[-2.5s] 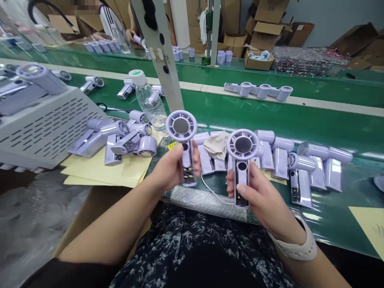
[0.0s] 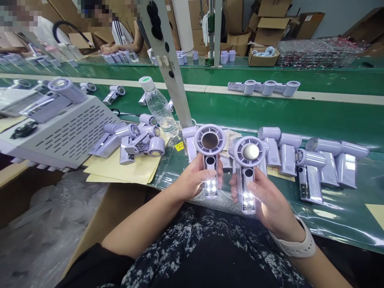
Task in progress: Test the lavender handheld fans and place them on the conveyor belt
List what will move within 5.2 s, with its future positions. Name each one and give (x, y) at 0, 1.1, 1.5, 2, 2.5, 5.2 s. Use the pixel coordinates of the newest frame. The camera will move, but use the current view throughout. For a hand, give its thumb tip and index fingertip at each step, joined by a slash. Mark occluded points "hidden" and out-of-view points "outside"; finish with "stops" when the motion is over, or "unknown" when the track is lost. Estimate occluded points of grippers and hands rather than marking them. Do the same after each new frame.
lavender handheld fan: (210, 158) (220, 168) (233, 169) (220, 166) (220, 166) (222, 182)
lavender handheld fan: (248, 172) (257, 173) (265, 175) (252, 172) (254, 175) (299, 174)
left hand: (219, 174)/(219, 164) (226, 162)/(222, 162) (232, 170)/(229, 159) (221, 158)/(235, 165) (220, 161)/(235, 167) (224, 184)/(197, 129)
right hand: (245, 180)/(236, 173) (266, 169)/(248, 169) (272, 168)/(256, 167) (256, 172)/(247, 163) (257, 180)/(254, 162) (313, 187)/(300, 140)

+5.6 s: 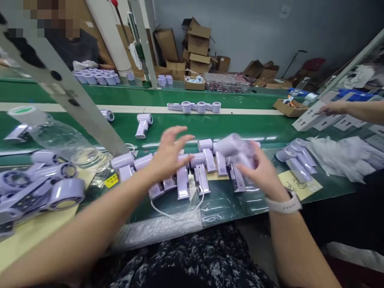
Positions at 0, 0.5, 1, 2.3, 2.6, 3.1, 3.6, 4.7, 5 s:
lavender handheld fan: (233, 149) (278, 152) hidden hidden hidden hidden hidden hidden hidden
lavender handheld fan: (247, 157) (295, 152) hidden hidden hidden hidden hidden hidden hidden
lavender handheld fan: (143, 124) (150, 117) (140, 178) (118, 179) (115, 176) (123, 182) (125, 186) (170, 196) (143, 182)
lavender handheld fan: (254, 155) (254, 155) hidden (128, 171) (127, 169) (130, 174) (134, 172) (183, 165) (198, 176)
white charging cable: (177, 218) (177, 218) (177, 218) (141, 227) (155, 255) (154, 255) (147, 266) (172, 232) (178, 225)
left hand: (192, 153)/(187, 136) (156, 109)/(155, 111) (132, 175)/(157, 178) (70, 167)/(131, 177) (65, 167)/(127, 177) (72, 180)/(139, 184) (71, 178)/(135, 185) (160, 208)/(162, 185) (160, 195)/(162, 173)
right hand: (235, 166)/(250, 142) (275, 158)/(283, 150) unknown

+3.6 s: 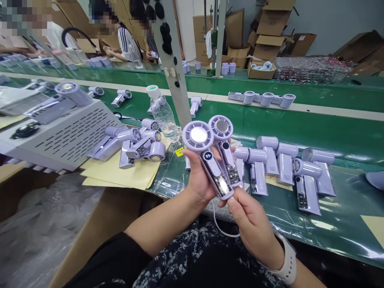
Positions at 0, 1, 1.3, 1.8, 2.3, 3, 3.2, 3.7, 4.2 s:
lavender handheld fan: (206, 158) (239, 180) (218, 159) (237, 172) (231, 171) (233, 173) (233, 173) (237, 177) (237, 182)
lavender handheld fan: (226, 148) (266, 155) (283, 172) (276, 174) (275, 178) (270, 180) (272, 182) (273, 187) (279, 190)
white charging cable: (221, 230) (243, 206) (248, 200) stops
left hand: (182, 139)/(215, 159) (236, 188)/(231, 167) (236, 176)/(232, 156) (250, 194)/(246, 178) (243, 182)/(239, 171) (245, 185)/(240, 177) (245, 185)/(242, 176) (233, 167)/(230, 170) (252, 192)/(247, 184)
right hand: (227, 199)/(221, 209) (256, 186)/(250, 166) (270, 182)/(264, 173) (267, 186)/(258, 181) (265, 188)/(258, 180) (265, 185)/(255, 185) (269, 186)/(257, 188) (282, 182)/(259, 182) (281, 179)/(266, 185)

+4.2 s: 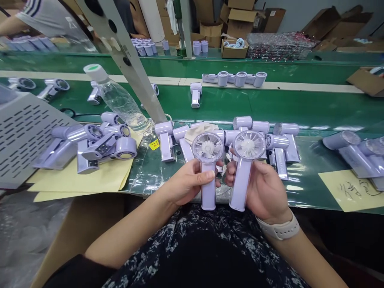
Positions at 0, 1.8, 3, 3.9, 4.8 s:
lavender handheld fan: (208, 166) (174, 166) (235, 184) (333, 152) (228, 196)
lavender handheld fan: (246, 166) hidden (232, 231) (367, 147) hidden
left hand: (220, 173)/(220, 167) (182, 142)/(170, 117) (248, 201)/(238, 158) (224, 175)/(229, 158) (224, 186)/(217, 147)

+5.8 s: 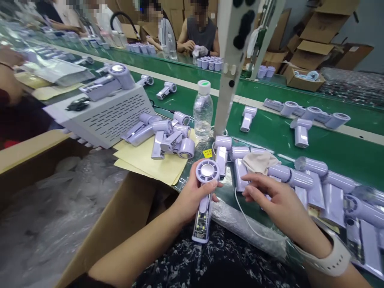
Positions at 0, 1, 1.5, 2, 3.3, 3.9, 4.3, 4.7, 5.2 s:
lavender handheld fan: (205, 198) (214, 202) (219, 205) (209, 192) (251, 196) (256, 203) (255, 206) stops
white charging cable: (251, 228) (251, 228) (256, 231) (260, 233) (257, 205) (259, 209) (260, 212) (261, 212) (261, 218)
right hand: (245, 185)/(238, 181) (220, 178)/(220, 178) (220, 193)/(219, 165) (283, 194)/(280, 192) (266, 210)/(262, 220) (272, 213)/(268, 223) (274, 215)/(270, 221) (274, 216)/(271, 222) (275, 223)/(268, 225)

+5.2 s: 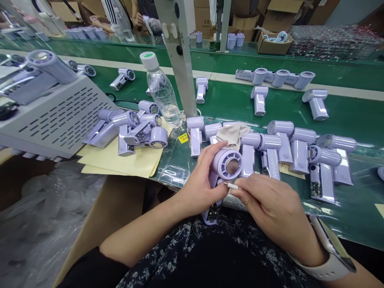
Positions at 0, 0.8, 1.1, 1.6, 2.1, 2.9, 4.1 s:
lavender handheld fan: (222, 178) (223, 171) (226, 178) (238, 188) (240, 191) (232, 195) (230, 185)
white charging cable: (233, 187) (231, 179) (236, 184) (245, 193) (241, 192) (236, 186) (250, 197)
left hand: (228, 185)/(227, 143) (223, 181)/(229, 147) (236, 195)/(234, 153) (248, 201)/(241, 168) (245, 202)/(244, 173) (230, 182)/(235, 185) (218, 171)/(220, 174)
right hand: (236, 188)/(235, 192) (235, 181)/(237, 192) (241, 184)/(238, 191) (251, 192)/(247, 203) (244, 193)/(250, 209) (239, 185)/(245, 202) (256, 175)/(258, 188)

